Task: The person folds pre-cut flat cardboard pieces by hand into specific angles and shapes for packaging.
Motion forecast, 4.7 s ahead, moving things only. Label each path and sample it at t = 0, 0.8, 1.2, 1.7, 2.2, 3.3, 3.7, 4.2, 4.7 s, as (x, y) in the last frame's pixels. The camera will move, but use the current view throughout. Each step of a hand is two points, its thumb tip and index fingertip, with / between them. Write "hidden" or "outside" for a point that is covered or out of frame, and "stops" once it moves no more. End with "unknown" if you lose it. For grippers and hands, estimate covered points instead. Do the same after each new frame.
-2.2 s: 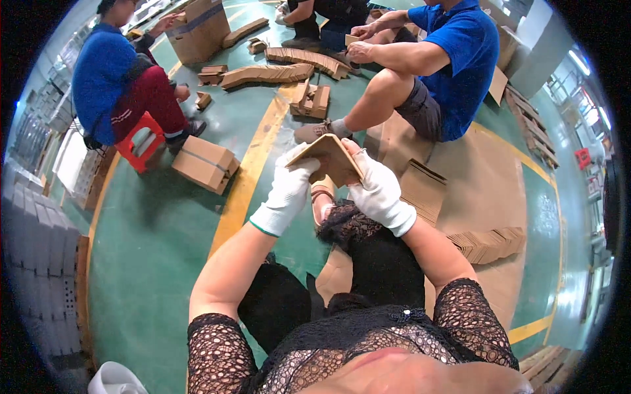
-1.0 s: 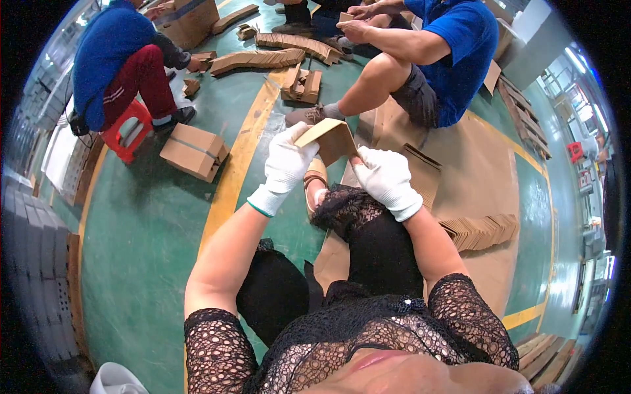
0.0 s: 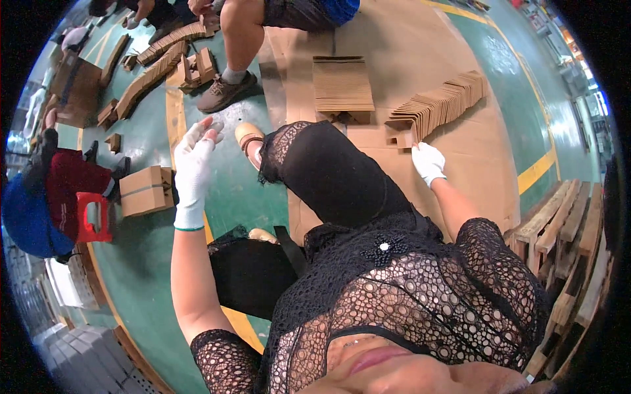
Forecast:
notched brown cardboard piece: hidden hidden hidden hidden (230, 126) (163, 128) (164, 133) (170, 131) (304, 73)
left hand: (210, 131)/(208, 119) (211, 136)/(210, 123) (210, 142)/(211, 132) (226, 131)/(226, 122) (221, 129)/(218, 113) (188, 132)/(189, 125) (188, 135)/(189, 126) (190, 133)/(185, 121) (210, 135)/(193, 118)
right hand: (413, 146)/(419, 152) (393, 153)/(397, 150) (356, 131)/(353, 105) (372, 115)/(368, 107) (287, 90)/(269, 85) (222, 111)/(208, 99) (220, 119)/(204, 102) (225, 122)/(232, 114) (333, 89)/(342, 96)

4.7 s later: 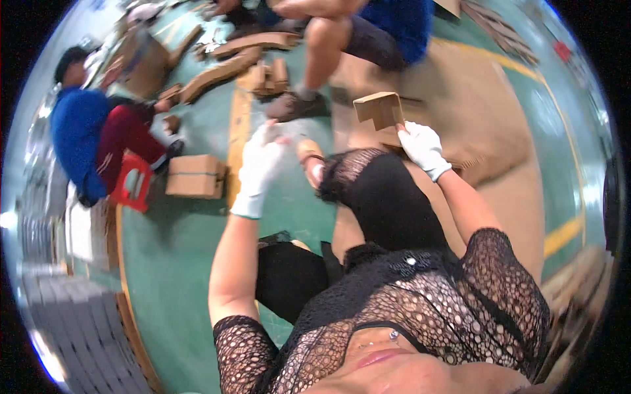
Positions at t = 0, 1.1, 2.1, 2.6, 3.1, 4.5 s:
notched brown cardboard piece: (382, 108) (452, 171) (452, 171) hidden hidden hidden
notched brown cardboard piece: hidden hidden (347, 118) (297, 128) (287, 114) (288, 118)
left hand: (283, 141)/(270, 122) (289, 147)/(287, 136) (297, 148)/(292, 133) (272, 143)/(276, 136) (276, 132)/(278, 116) (280, 130)/(280, 120)
right hand: (399, 127)/(405, 135) (443, 201)/(445, 206) (377, 122)/(374, 115) (328, 110)/(324, 107) (314, 113)/(302, 98) (309, 117)/(297, 105)

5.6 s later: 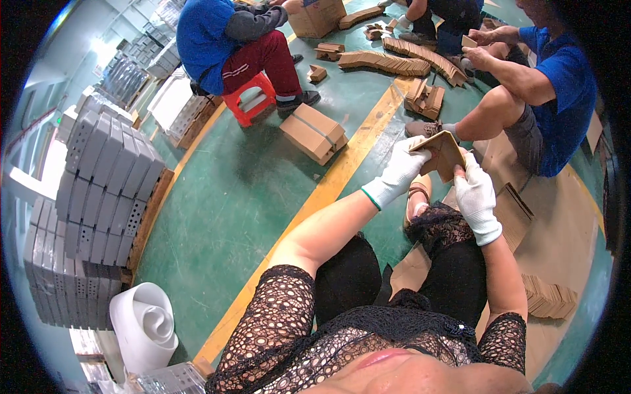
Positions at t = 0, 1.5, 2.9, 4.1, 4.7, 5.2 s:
notched brown cardboard piece: (443, 152) (490, 294) hidden hidden hidden hidden
notched brown cardboard piece: hidden hidden hidden (444, 171) (441, 156) (447, 149)
left hand: (428, 154)/(432, 149) (433, 168)/(433, 153) (435, 172)/(433, 156) (428, 174)/(435, 168) (425, 165)/(429, 161) (436, 164)/(439, 157)
right hand: (459, 167)/(459, 149) (489, 308)/(488, 312) (497, 257)/(505, 241) (473, 170)/(471, 157) (461, 158)/(465, 157) (470, 148)/(469, 139)

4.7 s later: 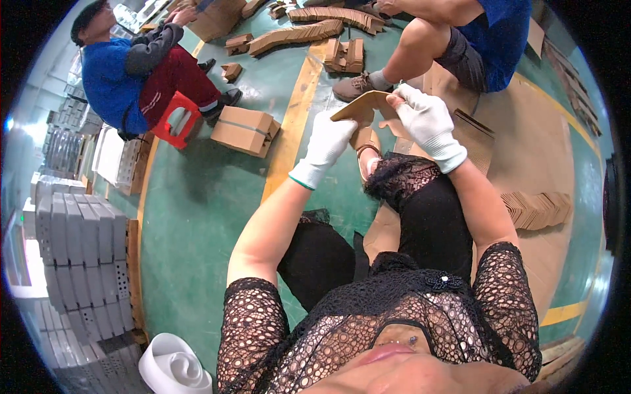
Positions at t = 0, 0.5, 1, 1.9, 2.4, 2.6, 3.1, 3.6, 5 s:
notched brown cardboard piece: (369, 107) (372, 97) (366, 93) (354, 95) (420, 113) (461, 191) (486, 219) (485, 212) hidden
left hand: (354, 123)/(358, 116) (366, 118)/(367, 108) (366, 109)/(365, 97) (346, 108)/(348, 95) (376, 120)/(365, 89) (365, 127)/(357, 101) (366, 131)/(365, 113) (361, 133)/(360, 118) (366, 145)/(366, 130)
right hand: (389, 102)/(395, 99) (395, 88)/(391, 79) (388, 98)/(376, 72) (376, 109)/(369, 78) (441, 131)/(447, 137) (473, 208)/(474, 214) (491, 231)/(492, 239) (492, 218)/(509, 202) (461, 196)/(472, 173)

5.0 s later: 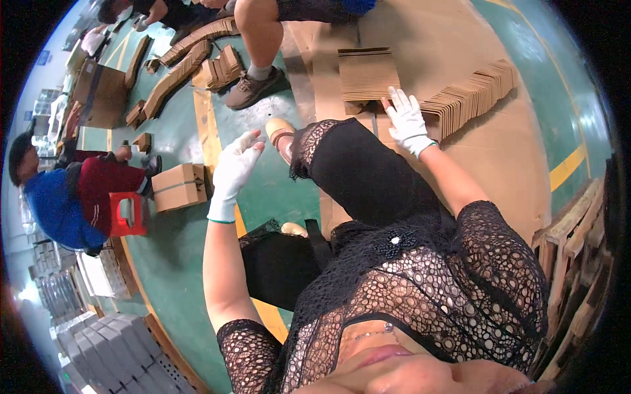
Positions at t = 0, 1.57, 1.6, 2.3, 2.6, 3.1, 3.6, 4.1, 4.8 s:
notched brown cardboard piece: (367, 104) (247, 98) (244, 99) (233, 109) (230, 113) (230, 115) (228, 106) (218, 115) (207, 131)
left hand: (261, 145)/(256, 131) (227, 137)/(232, 127) (228, 135)/(233, 125) (219, 132)/(217, 118) (215, 132)/(210, 118) (217, 135)/(210, 118) (214, 132)/(202, 110) (205, 135)/(199, 120) (195, 137)/(194, 125)
right hand: (391, 127)/(388, 99) (256, 93)/(259, 93) (253, 93)/(256, 94) (251, 114)/(237, 99) (250, 119)/(232, 102) (252, 122)/(232, 103) (253, 114)/(234, 93) (242, 129)/(219, 102) (233, 137)/(226, 115)

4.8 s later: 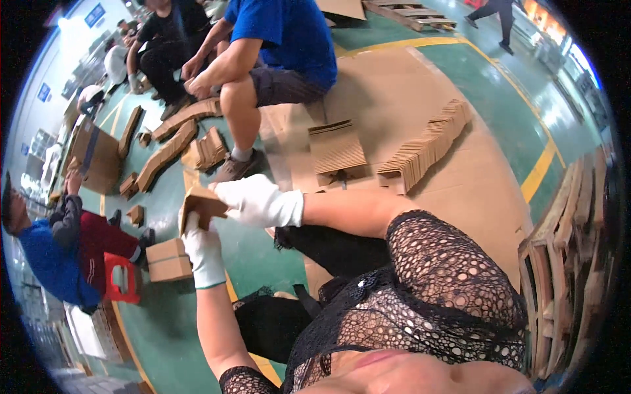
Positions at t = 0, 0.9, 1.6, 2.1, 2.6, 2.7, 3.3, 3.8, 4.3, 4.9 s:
notched brown cardboard piece: (201, 206) (204, 196) (279, 160) (388, 189) (395, 185) (395, 184) hidden hidden hidden hidden
notched brown cardboard piece: hidden hidden hidden hidden hidden hidden (338, 174) (337, 177) (254, 196) (212, 187)
left hand: (191, 211)/(190, 200) (198, 204)/(192, 196) (223, 196)/(224, 187) (233, 200)/(235, 193) (229, 204)/(232, 197) (230, 203)/(233, 196) (230, 206)/(233, 201) (236, 205)/(238, 199) (244, 210)/(247, 197) (202, 206)/(200, 193)
right hand: (225, 210)/(218, 192) (232, 203)/(215, 182) (299, 163)/(310, 166) (400, 196)/(408, 201) (407, 192)/(412, 200) (407, 191)/(413, 199) (363, 186)/(361, 173) (358, 173)/(355, 166) (275, 176)/(264, 171) (228, 186)/(219, 177)

